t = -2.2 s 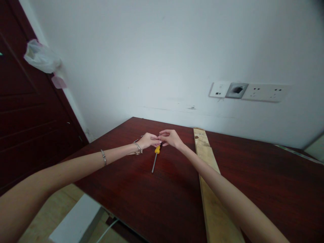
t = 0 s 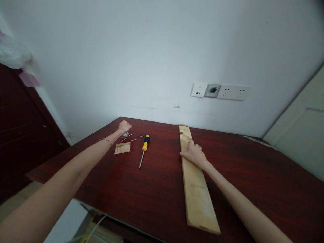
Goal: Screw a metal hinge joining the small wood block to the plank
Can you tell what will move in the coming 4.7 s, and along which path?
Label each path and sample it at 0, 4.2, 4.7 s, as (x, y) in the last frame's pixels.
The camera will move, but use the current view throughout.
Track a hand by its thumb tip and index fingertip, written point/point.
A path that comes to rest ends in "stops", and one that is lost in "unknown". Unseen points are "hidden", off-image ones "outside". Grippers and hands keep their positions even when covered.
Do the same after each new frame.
long wooden plank: (193, 169) (97, 143) (99, 142)
right hand: (181, 153)/(189, 145) (193, 147)/(195, 143) (187, 147)/(189, 143)

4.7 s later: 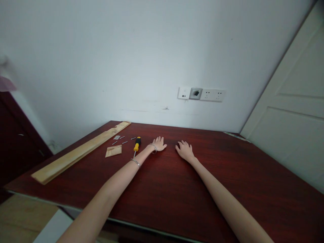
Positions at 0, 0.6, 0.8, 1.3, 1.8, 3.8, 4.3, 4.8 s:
left hand: (167, 145)/(163, 137) (167, 145)/(163, 139) (167, 145)/(163, 139) (167, 145)/(163, 139) (167, 145)/(163, 139) (91, 151)/(87, 146) (81, 160)/(79, 153) (85, 160)/(81, 153)
right hand: (176, 146)/(179, 143) (178, 146)/(178, 144) (178, 146)/(178, 144) (178, 146)/(178, 145) (178, 147)/(178, 145) (135, 127)/(130, 125) (109, 135)/(103, 135) (107, 140)/(98, 140)

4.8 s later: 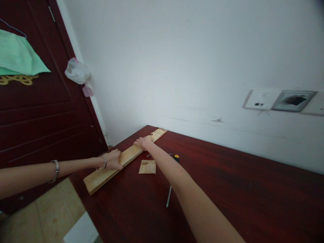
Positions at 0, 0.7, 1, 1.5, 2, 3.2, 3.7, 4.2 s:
long wooden plank: (128, 156) (156, 157) (190, 177) (265, 237) outside (251, 224) (247, 219) (244, 214)
left hand: (122, 167)/(120, 157) (156, 179)/(151, 147) (203, 207)/(186, 164) outside outside outside outside outside
right hand: (142, 148)/(134, 146) (172, 141)/(157, 137) (209, 152)/(187, 146) (249, 184)/(225, 181) (257, 191)/(236, 189) (239, 185)/(225, 184) (238, 182)/(223, 180) (239, 183)/(223, 179)

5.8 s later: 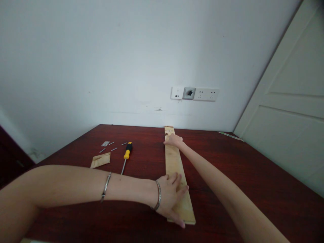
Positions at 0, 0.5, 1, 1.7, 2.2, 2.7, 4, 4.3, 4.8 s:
small wood block: (101, 160) (101, 160) (101, 160) (101, 160) (101, 161) (101, 158) (162, 146) (162, 147) (159, 151)
left hand: (185, 230)/(189, 185) (187, 227)/(191, 186) (175, 142)/(171, 143) (94, 160)/(98, 155) (90, 169)/(96, 158) unknown

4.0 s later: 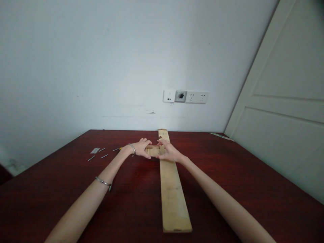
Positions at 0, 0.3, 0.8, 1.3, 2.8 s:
left hand: (148, 159)/(151, 147) (151, 161)/(151, 150) (150, 165)/(149, 154) stops
right hand: (157, 158)/(156, 141) (156, 161)/(156, 142) (165, 166)/(162, 147) stops

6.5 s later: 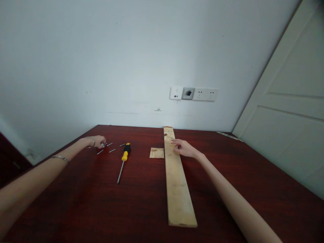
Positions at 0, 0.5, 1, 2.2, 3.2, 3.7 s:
small metal hinge: hidden (105, 142) (136, 123) (168, 141) stops
right hand: (175, 150)/(170, 144) (175, 148)/(170, 142) (170, 141)/(167, 134) (167, 140)/(166, 138) stops

